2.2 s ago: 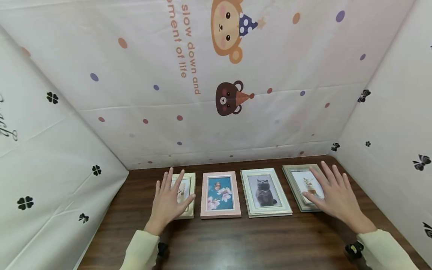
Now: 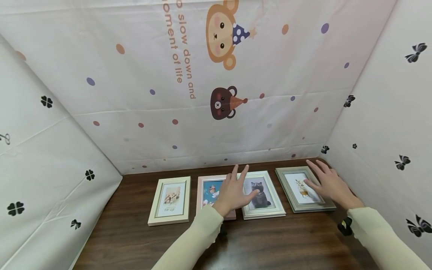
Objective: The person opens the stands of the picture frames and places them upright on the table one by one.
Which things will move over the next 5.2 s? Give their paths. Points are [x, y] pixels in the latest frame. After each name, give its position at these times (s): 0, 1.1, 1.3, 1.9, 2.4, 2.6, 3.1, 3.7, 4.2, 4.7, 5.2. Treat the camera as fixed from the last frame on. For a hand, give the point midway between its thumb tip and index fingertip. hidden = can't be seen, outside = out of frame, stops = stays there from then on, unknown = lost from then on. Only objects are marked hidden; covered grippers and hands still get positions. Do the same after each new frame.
gray-green picture frame with plant print: [304, 189] [304, 189] [304, 189] [304, 189] [304, 189] [304, 189] [304, 189] [305, 188] [304, 185] [304, 176] [304, 171]
left hand: [255, 178] [289, 177] [290, 179] [295, 193] [294, 196] [294, 197] [293, 196] [294, 196] [294, 196] [292, 184] [290, 177]
right hand: [309, 172] [319, 175] [321, 177] [323, 183] [324, 185] [324, 185] [324, 185] [324, 187] [323, 184] [323, 172] [325, 168]

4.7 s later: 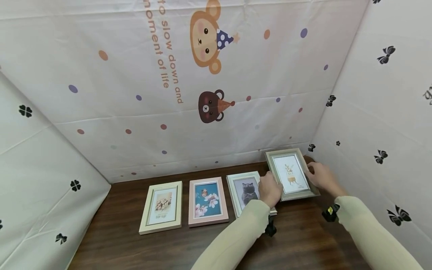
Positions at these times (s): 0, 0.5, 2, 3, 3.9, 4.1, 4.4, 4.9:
right hand: [310, 170] [312, 166] [306, 163] [306, 163] [292, 145] [286, 144] [279, 143] [277, 147]

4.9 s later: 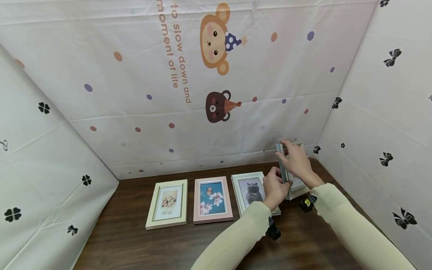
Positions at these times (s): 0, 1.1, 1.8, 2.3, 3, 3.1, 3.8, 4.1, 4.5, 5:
gray-green picture frame with plant print: [294, 170] [296, 170] [300, 169] stops
left hand: [291, 178] [295, 178] [292, 175] [298, 176] [300, 179] [300, 179] [298, 179] [295, 179] [291, 178] [289, 178]
right hand: [282, 147] [283, 146] [295, 143] [298, 143] [300, 145] stops

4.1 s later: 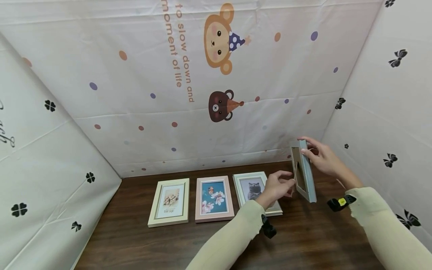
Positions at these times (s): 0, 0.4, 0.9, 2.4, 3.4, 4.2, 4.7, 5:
left hand: [297, 179] [293, 178] [291, 178] [311, 174] [308, 179] [299, 179] [293, 180] [293, 180]
right hand: [303, 144] [305, 144] [306, 145] [299, 141] [296, 144] [316, 145] [318, 155] [319, 156]

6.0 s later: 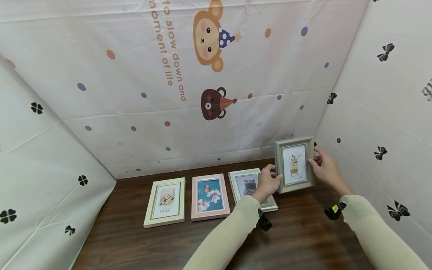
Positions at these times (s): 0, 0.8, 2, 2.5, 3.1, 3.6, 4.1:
left hand: [284, 173] [279, 175] [277, 171] [277, 172] [271, 170] [261, 171] [244, 173]
right hand: [315, 154] [309, 157] [309, 154] [308, 155] [309, 149] [300, 152] [282, 156]

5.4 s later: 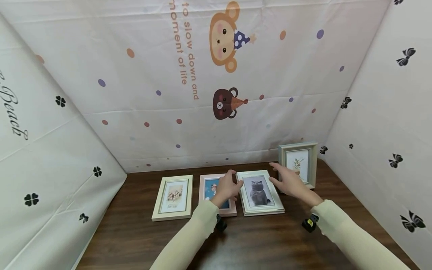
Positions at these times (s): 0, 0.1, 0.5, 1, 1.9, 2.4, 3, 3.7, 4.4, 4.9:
white picture frame with gray cat photo: [259, 192] [259, 192] [259, 192] [259, 192] [259, 192] [259, 192] [259, 188] [255, 177] [254, 172] [252, 170]
left hand: [242, 178] [242, 178] [243, 183] [246, 188] [244, 189] [244, 191] [243, 188] [240, 175] [239, 170] [238, 169]
right hand: [272, 172] [272, 174] [270, 182] [270, 188] [270, 192] [271, 191] [273, 186] [274, 172] [274, 168] [272, 166]

